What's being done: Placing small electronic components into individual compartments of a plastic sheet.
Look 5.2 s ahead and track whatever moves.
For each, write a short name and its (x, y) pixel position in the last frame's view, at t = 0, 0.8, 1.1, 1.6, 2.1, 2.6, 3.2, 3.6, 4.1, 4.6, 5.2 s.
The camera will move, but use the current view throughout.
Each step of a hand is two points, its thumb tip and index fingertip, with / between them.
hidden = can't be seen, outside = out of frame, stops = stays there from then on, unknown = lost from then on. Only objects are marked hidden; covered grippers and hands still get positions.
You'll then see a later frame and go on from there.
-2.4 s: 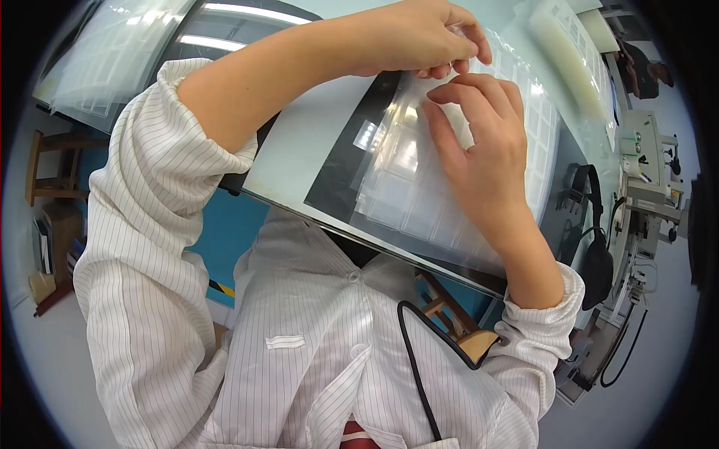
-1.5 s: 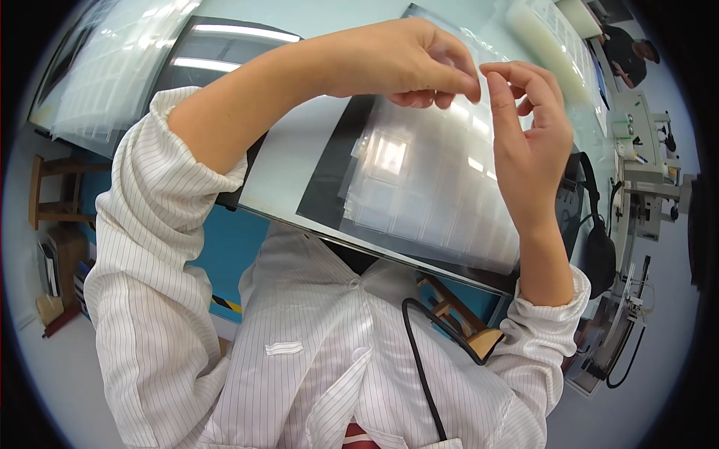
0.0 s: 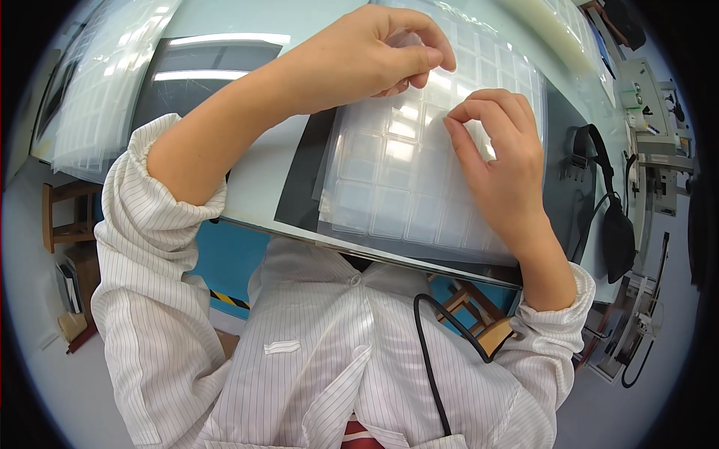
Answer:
bunch of small clear film pieces: (407, 42) (426, 48) (420, 56) (466, 89) (447, 67) (445, 68) (448, 71) (445, 71) (471, 87) (465, 91) (463, 93)
left hand: (438, 63)/(441, 72) (467, 82)/(459, 86) (452, 79)/(452, 85) (493, 112)/(477, 107) (484, 91)/(476, 97) (473, 92)/(478, 96) (473, 95)/(474, 100) (477, 94)/(474, 98) (497, 112)/(492, 117) (500, 121)/(496, 127) (491, 120)/(490, 126)
right hand: (456, 125)/(457, 111) (481, 126)/(482, 113) (475, 134)/(478, 123) (510, 123)/(516, 113) (495, 144)/(498, 132) (490, 188)/(495, 175) (526, 189)/(531, 176) (528, 194)/(531, 182) (530, 194)/(536, 186) (517, 191)/(523, 183) (515, 192)/(518, 179)

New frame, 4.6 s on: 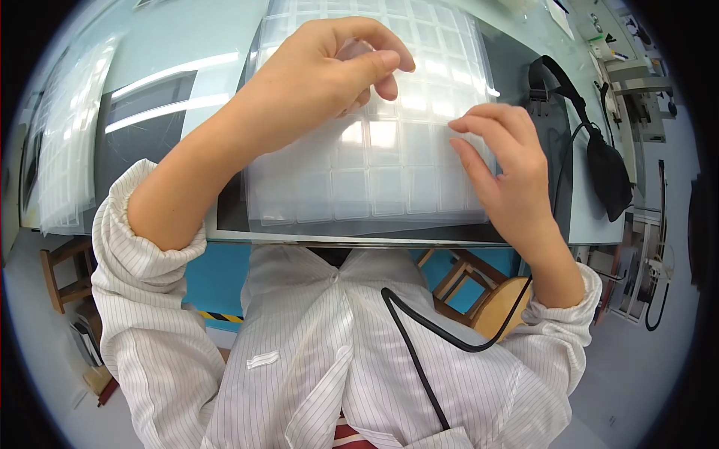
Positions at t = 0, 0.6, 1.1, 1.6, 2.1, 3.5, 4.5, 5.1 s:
bunch of small clear film pieces: (359, 51) (361, 54) (361, 53) (363, 53) (361, 46) (371, 55) (320, 23) (303, 14)
left hand: (404, 66)/(410, 77) (397, 69)/(406, 78) (396, 67)/(402, 78) (398, 67)/(404, 79) (419, 71)/(405, 74) (426, 68)/(410, 85) (351, 36)/(351, 45) (335, 24)/(334, 34)
right hand: (463, 139)/(465, 127) (462, 141)/(458, 125) (461, 144)/(459, 131) (464, 137)/(467, 124) (443, 114)/(442, 100) (441, 102)/(446, 90) (405, 130)/(403, 113) (377, 120)/(371, 106)

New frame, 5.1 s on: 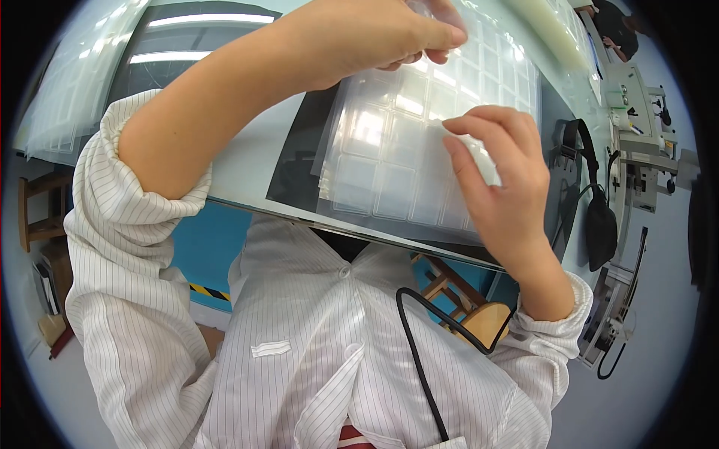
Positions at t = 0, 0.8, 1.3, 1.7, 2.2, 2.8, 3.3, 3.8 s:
bunch of small clear film pieces: (434, 13) (437, 30) (432, 10) (428, 15) (447, 36) (424, 5) (430, 12) (431, 14)
left hand: (465, 40)/(448, 45) (479, 61)/(453, 65) (453, 27)/(438, 36) (449, 37)/(434, 43) (486, 64)/(457, 71) (445, 21)/(434, 30) (445, 26)/(436, 36) (446, 30)/(437, 39)
right hand: (462, 139)/(465, 126) (473, 135)/(479, 126) (440, 130)/(440, 114) (428, 136)/(427, 123) (477, 105)/(487, 94) (393, 122)/(389, 106) (394, 125)/(390, 110) (396, 126)/(392, 111)

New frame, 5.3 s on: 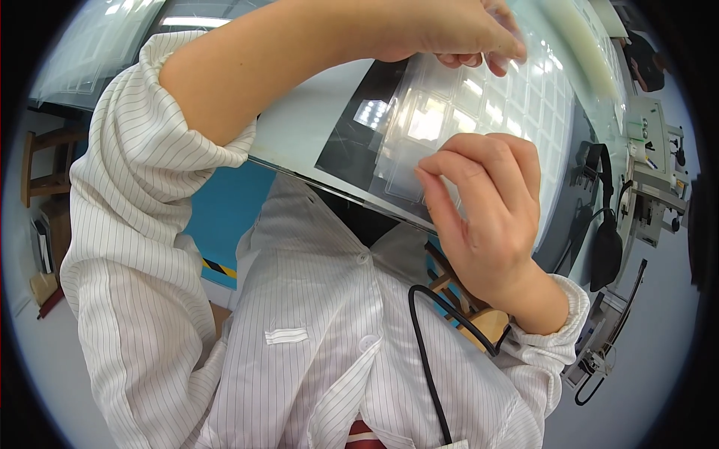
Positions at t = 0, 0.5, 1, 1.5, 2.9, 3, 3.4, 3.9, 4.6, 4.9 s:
bunch of small clear film pieces: (502, 31) (507, 34) (509, 39) (520, 82) (509, 53) (509, 53) (514, 85) (508, 72) (505, 70) (510, 83)
left hand: (525, 55)/(507, 56) (527, 60)/(510, 59) (530, 68)/(510, 68) (570, 98)/(516, 98) (536, 84)/(513, 84) (535, 84)/(513, 84) (560, 132)/(514, 122) (538, 103)/(510, 102) (539, 106)/(512, 106) unknown
right hand: (432, 174)/(431, 157) (441, 171)/(445, 154) (443, 164)/(445, 144) (540, 117)/(547, 107) (462, 187)/(470, 173) (465, 182)/(473, 170) (544, 162)/(551, 157) (478, 203)/(485, 188) stops

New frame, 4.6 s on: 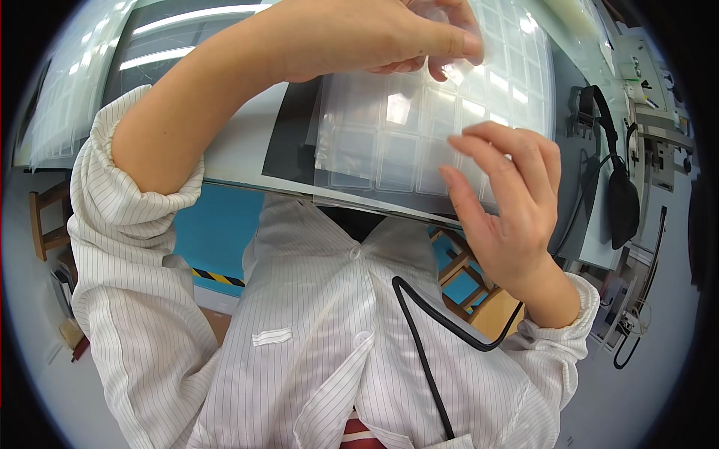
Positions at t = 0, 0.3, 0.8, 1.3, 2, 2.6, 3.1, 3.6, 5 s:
bunch of small clear film pieces: (440, 22) (447, 34) (460, 56) (454, 43) (484, 106) (481, 67) (466, 77) (509, 104) (501, 103)
right hand: (455, 170)/(457, 154) (456, 166)/(458, 150) (513, 140)/(518, 126) (484, 178)/(490, 165) (544, 151)/(549, 146) (507, 179)/(513, 166) (512, 174)/(521, 166) (519, 188)/(526, 173) (533, 187)/(541, 178)

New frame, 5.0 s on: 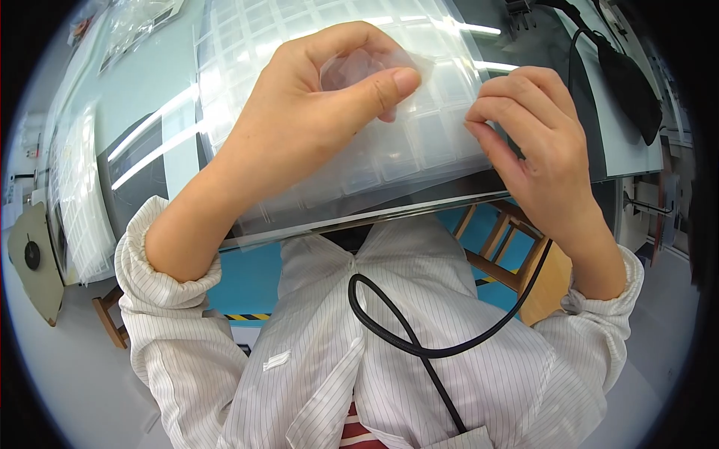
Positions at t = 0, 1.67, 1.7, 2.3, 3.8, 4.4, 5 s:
clear gridded plastic sheet: (343, 95) (343, 95) (343, 95) (343, 95) (88, 190) (109, 173) (75, 193)
left hand: (425, 85)/(409, 82) outside outside unknown
right hand: (486, 123)/(481, 108) outside outside outside outside outside outside

